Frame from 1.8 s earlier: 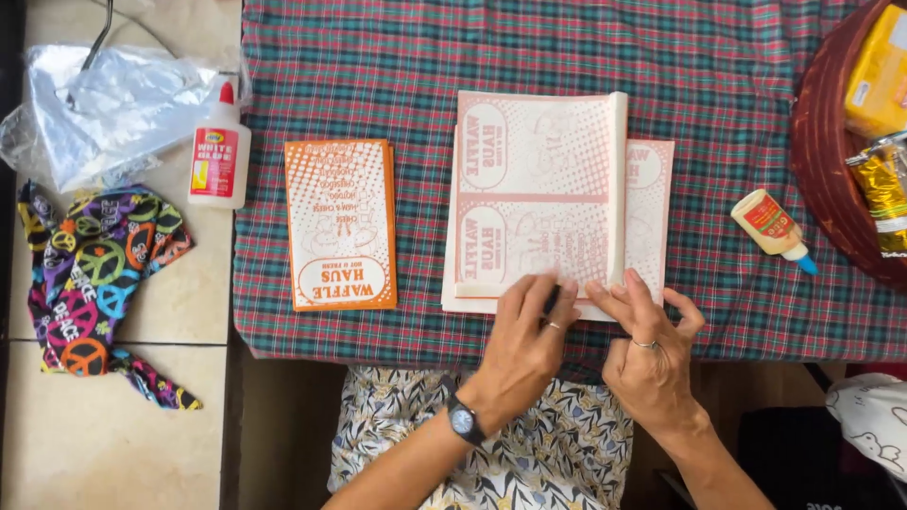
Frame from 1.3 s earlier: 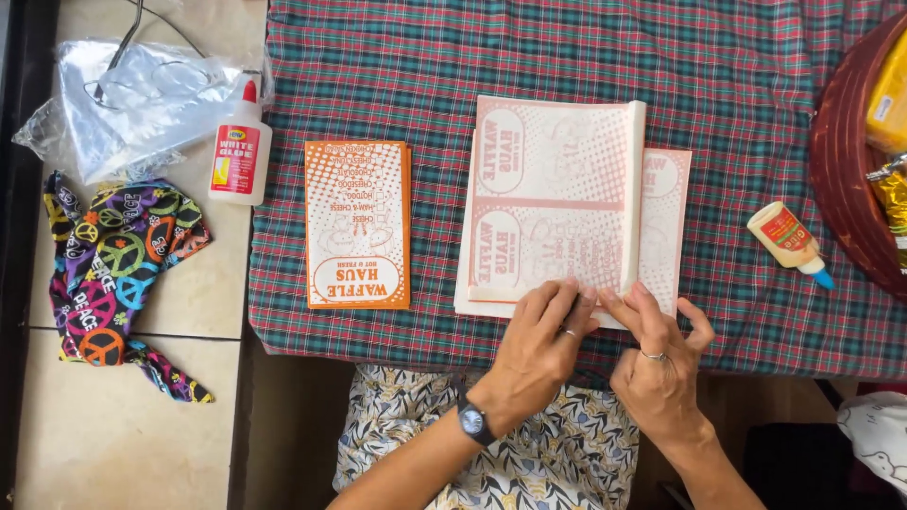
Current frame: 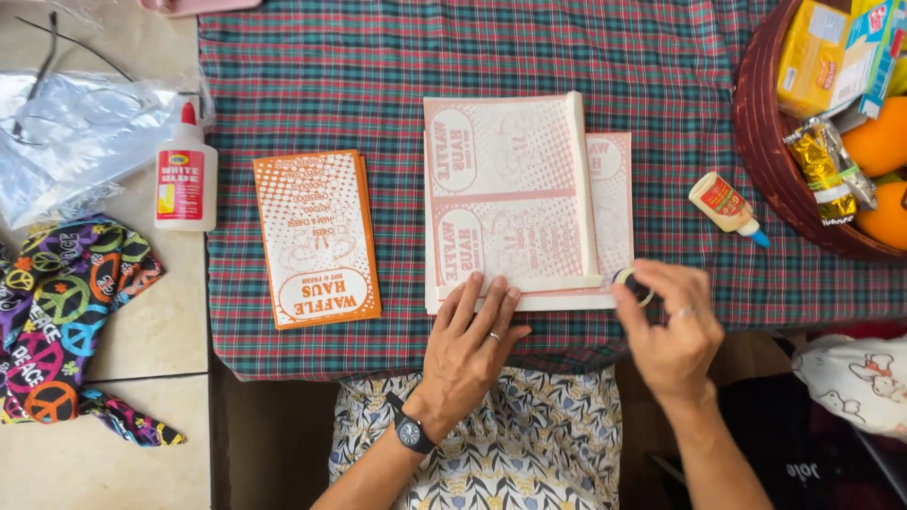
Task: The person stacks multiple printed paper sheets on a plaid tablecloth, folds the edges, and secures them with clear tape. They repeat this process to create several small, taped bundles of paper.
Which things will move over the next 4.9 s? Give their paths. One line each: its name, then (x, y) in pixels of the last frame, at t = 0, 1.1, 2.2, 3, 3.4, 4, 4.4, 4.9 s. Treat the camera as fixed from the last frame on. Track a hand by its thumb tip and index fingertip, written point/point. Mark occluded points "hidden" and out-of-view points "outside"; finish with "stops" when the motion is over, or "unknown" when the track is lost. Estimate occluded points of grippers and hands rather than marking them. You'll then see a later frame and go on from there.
orange printed Waffle Haus paper bag: (512, 194) (497, 213) (503, 315) (506, 311) (535, 323) (546, 325) (582, 177) (531, 220)
small cream tape roll with dark centre: (633, 286) (600, 106) (621, 196) stops
left hand: (530, 329)/(516, 289) (551, 319)/(565, 303) (556, 276)/(560, 236) (528, 252)/(528, 256) (542, 291)/(537, 284) (559, 301)/(559, 288) (558, 230)/(567, 220) (482, 304)/(498, 299)
right hand: (613, 288)/(637, 273) (574, 107)/(593, 94) (578, 301)/(561, 287) (593, 332)/(591, 329) (618, 344)/(633, 323) (624, 346)/(643, 324) (709, 228)/(690, 234) (565, 297)/(555, 298)

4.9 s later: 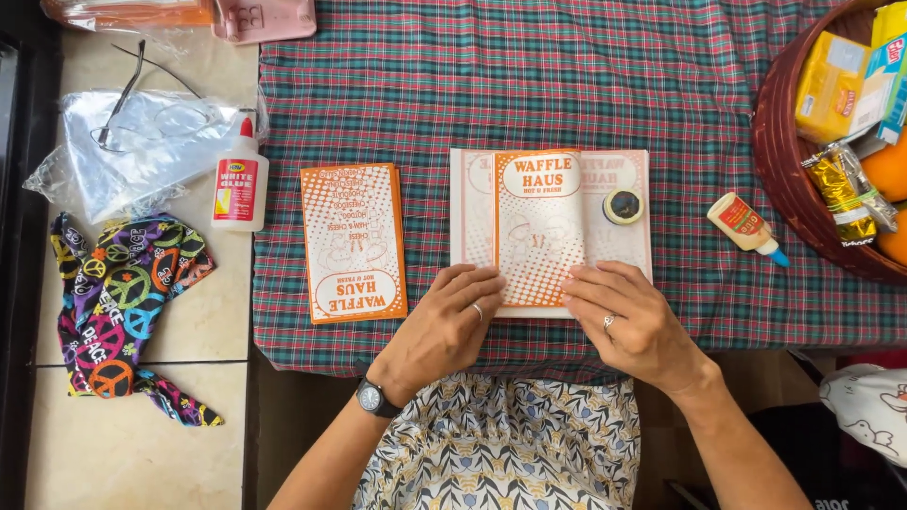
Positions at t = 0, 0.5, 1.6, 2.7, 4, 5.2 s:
orange printed Waffle Haus paper bag: (540, 228) (540, 228) (538, 226) (541, 223) (541, 225) (529, 249)
small cream tape roll with dark centre: (622, 207) (622, 207) (533, 292) (584, 190) (628, 283) (719, 260)
left hand: (492, 305)/(507, 301) (506, 304)/(509, 300) (505, 294)/(515, 266) (502, 287)/(531, 273) (503, 294)/(516, 241) (492, 322)/(530, 297)
right hand: (571, 301)/(561, 301) (572, 301)/(562, 301) (520, 304)/(516, 290) (561, 196)/(574, 177) (608, 293)/(623, 272) (703, 261)/(724, 250)

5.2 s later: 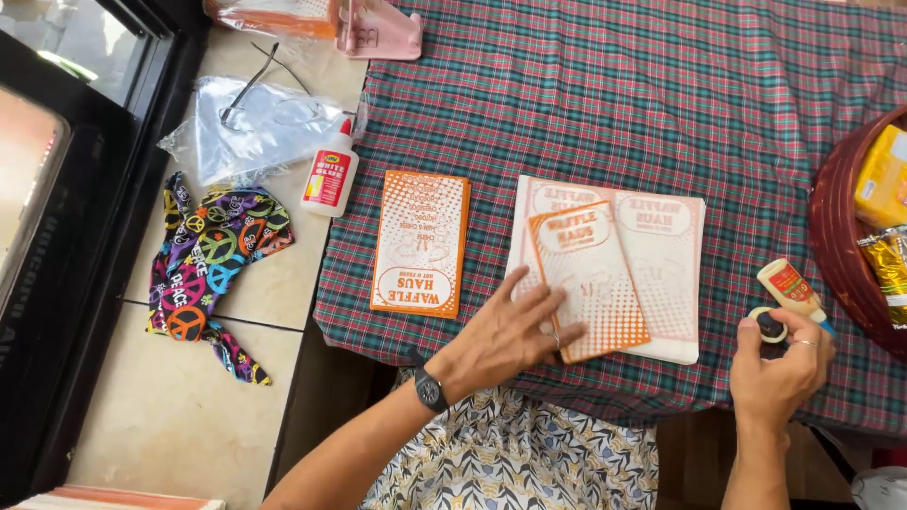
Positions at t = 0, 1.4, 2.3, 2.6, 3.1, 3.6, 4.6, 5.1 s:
orange printed Waffle Haus paper bag: (588, 280) (428, 235) stops
left hand: (540, 344)/(583, 325) (476, 244)/(407, 199) (597, 324)/(591, 324) (590, 325)/(589, 327) (524, 340)/(532, 270) (515, 301)/(526, 275) (519, 323)/(520, 299) (529, 322)/(519, 294)
right hand: (752, 324)/(774, 317) (734, 320)/(769, 311) (640, 300)/(667, 236) (586, 218)/(620, 177) (653, 315)/(698, 232) (656, 367)/(691, 316) (651, 368)/(683, 321) (636, 334)/(671, 262)

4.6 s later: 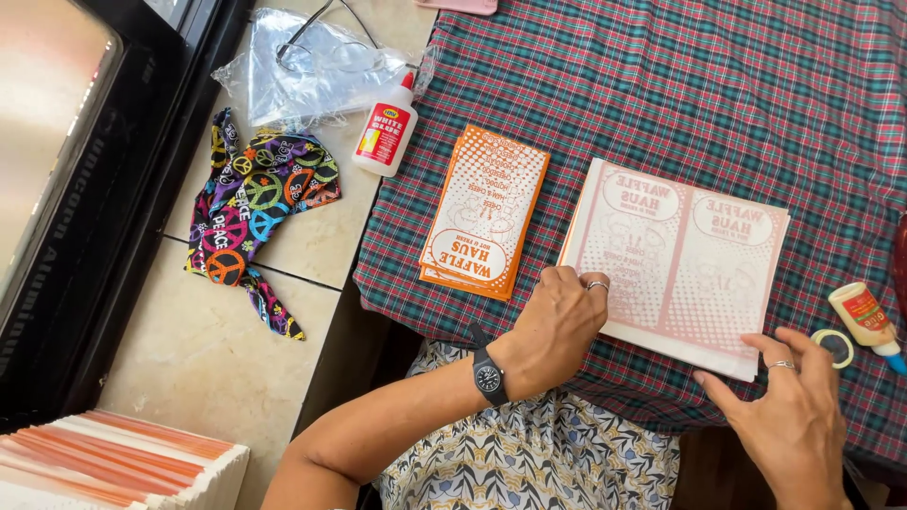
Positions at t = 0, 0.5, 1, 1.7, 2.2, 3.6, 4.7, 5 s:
left hand: (570, 318)/(575, 293) (583, 318)/(577, 288) (581, 324)/(591, 255) (572, 323)/(591, 270) (576, 323)/(590, 274) (582, 330)/(584, 273) (589, 324)/(583, 308) (594, 327)/(584, 308)
right hand: (704, 384)/(749, 340) (702, 347)/(756, 277) (625, 256)/(670, 173) (709, 366)/(762, 288) (711, 380)/(754, 314) (716, 331)/(756, 290) (677, 352)/(679, 342) (671, 352)/(679, 343)

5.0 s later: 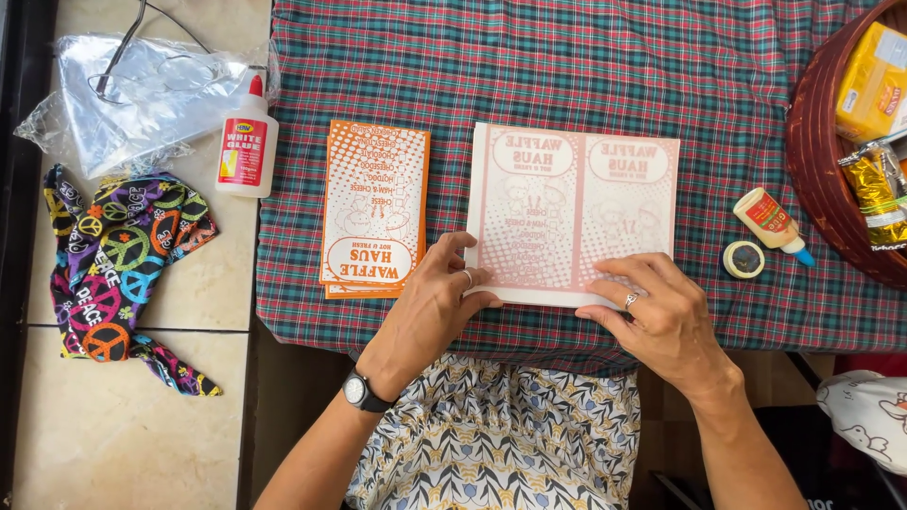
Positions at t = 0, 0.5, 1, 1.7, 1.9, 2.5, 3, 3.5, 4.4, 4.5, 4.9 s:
left hand: (500, 298)/(488, 281) (498, 298)/(490, 281) (499, 289)/(492, 279) (493, 301)/(487, 277) (497, 302)/(486, 279) (496, 292)/(488, 279) (490, 284)/(487, 276) (489, 296)/(480, 259) (486, 287)/(479, 285) (486, 286)/(476, 284) (489, 270)/(475, 280)
right hand: (583, 302)/(589, 292) (583, 299)/(590, 292) (584, 299)/(589, 293) (586, 288)/(590, 290) (585, 288)/(589, 290) (582, 295)/(589, 292) (584, 288)/(590, 287) (585, 291)/(587, 294) (586, 295)/(591, 297) (588, 290)/(594, 295) (584, 276)/(590, 285)

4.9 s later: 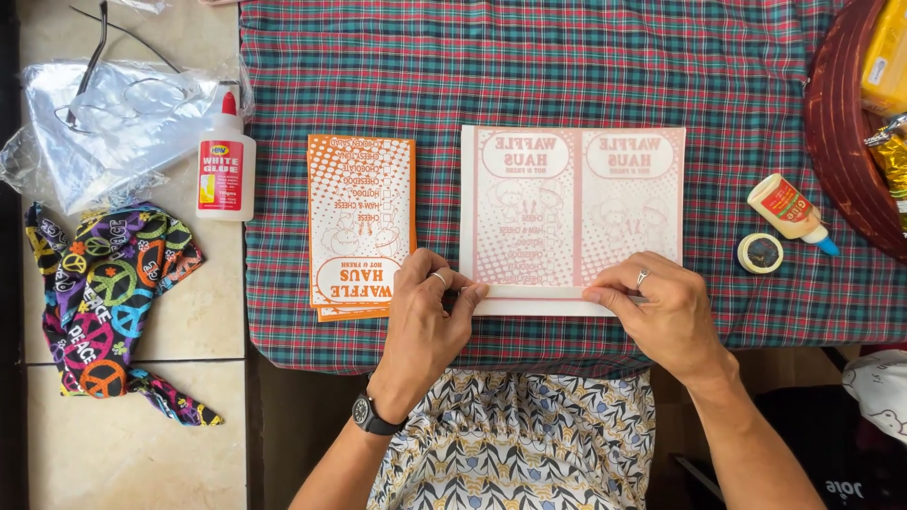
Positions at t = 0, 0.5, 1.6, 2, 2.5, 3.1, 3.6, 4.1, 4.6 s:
small cream tape roll with dark centre: (760, 254) (760, 254) (760, 254) (760, 254) (760, 254) (760, 254) (760, 254) (760, 254) (598, 302)
left hand: (483, 283)/(468, 292) (480, 282)/(468, 293) (488, 324)/(495, 293) (536, 341)/(549, 293) (552, 352)/(560, 286) (565, 370)/(591, 288) stops
right hand: (584, 283)/(590, 292) (581, 282)/(584, 285) (593, 294)/(598, 284) (591, 295)/(598, 286) (614, 298)/(625, 290) (617, 297)/(633, 292) (641, 293)/(652, 287) (718, 268)/(727, 260) (589, 316)/(593, 295)

